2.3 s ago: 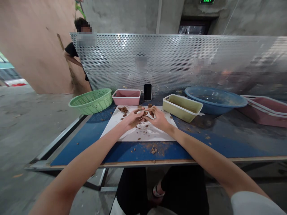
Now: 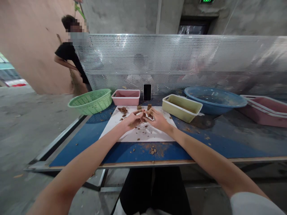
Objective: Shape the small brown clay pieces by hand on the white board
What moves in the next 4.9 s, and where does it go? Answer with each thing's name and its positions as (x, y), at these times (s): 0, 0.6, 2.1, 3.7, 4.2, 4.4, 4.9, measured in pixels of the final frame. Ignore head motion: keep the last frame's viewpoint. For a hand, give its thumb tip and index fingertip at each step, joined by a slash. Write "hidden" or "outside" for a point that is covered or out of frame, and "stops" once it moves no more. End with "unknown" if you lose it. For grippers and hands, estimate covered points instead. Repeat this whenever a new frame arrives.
left hand: (145, 114)/(144, 112) (138, 110)/(136, 108) (145, 121)/(144, 112) (144, 122)/(143, 118) (145, 122)/(143, 119) (145, 122)/(143, 119) (144, 122)/(144, 115)
right hand: (144, 118)/(144, 116) (148, 115)/(148, 113) (148, 119)/(147, 118) (150, 118)/(144, 119) (149, 117)/(145, 119) stops

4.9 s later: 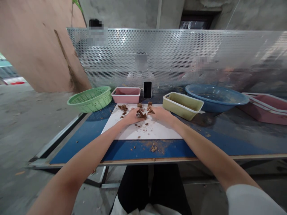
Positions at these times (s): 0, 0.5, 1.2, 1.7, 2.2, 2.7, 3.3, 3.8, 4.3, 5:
left hand: (145, 120)/(144, 112) (144, 116)/(143, 111) (134, 108)/(136, 106) (134, 108)/(136, 108) (134, 109)/(137, 109) (133, 109)/(136, 109) (134, 110)/(137, 110) stops
right hand: (148, 114)/(147, 111) (148, 115)/(146, 113) (147, 114)/(146, 114) stops

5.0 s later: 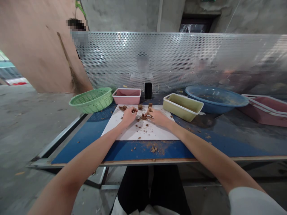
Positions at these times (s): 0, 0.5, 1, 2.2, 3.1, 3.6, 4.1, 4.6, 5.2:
left hand: (135, 112)/(138, 112) (137, 113)/(143, 112) (137, 116)/(145, 118) stops
right hand: (146, 117)/(145, 116) (149, 115)/(148, 116) (147, 120)/(154, 124) (147, 120)/(152, 124) (146, 120)/(150, 124) (147, 119)/(151, 123) (148, 117)/(149, 120) stops

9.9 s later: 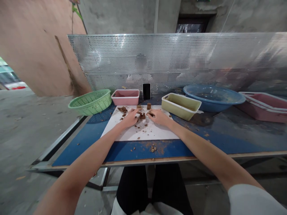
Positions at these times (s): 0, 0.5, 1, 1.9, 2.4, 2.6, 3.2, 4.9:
left hand: (136, 118)/(143, 109) (135, 118)/(142, 112) (134, 116)/(140, 110) (133, 115)/(140, 111) (133, 116)/(140, 112) (133, 116)/(141, 112) (135, 117)/(144, 117) unknown
right hand: (147, 114)/(148, 117) (148, 114)/(148, 117) (145, 118)/(143, 114) (146, 119)/(144, 115) (146, 116)/(145, 114) (146, 116)/(146, 117) (147, 118)/(148, 121) (144, 120)/(146, 121)

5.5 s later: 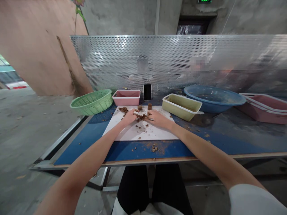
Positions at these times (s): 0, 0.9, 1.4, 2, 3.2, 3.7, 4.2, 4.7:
left hand: (137, 118)/(139, 113) (130, 113)/(130, 105) (131, 113)/(132, 107) (139, 117)/(138, 117) (140, 112)/(139, 115) (146, 115)/(146, 115) (147, 117)/(145, 113) (146, 115)/(145, 111)
right hand: (145, 120)/(147, 122) (145, 118)/(146, 120) (145, 118)/(145, 120) (145, 118)/(145, 119) (146, 127)/(147, 126) (145, 118)/(145, 117) (145, 119)/(143, 116) (146, 118)/(142, 118)

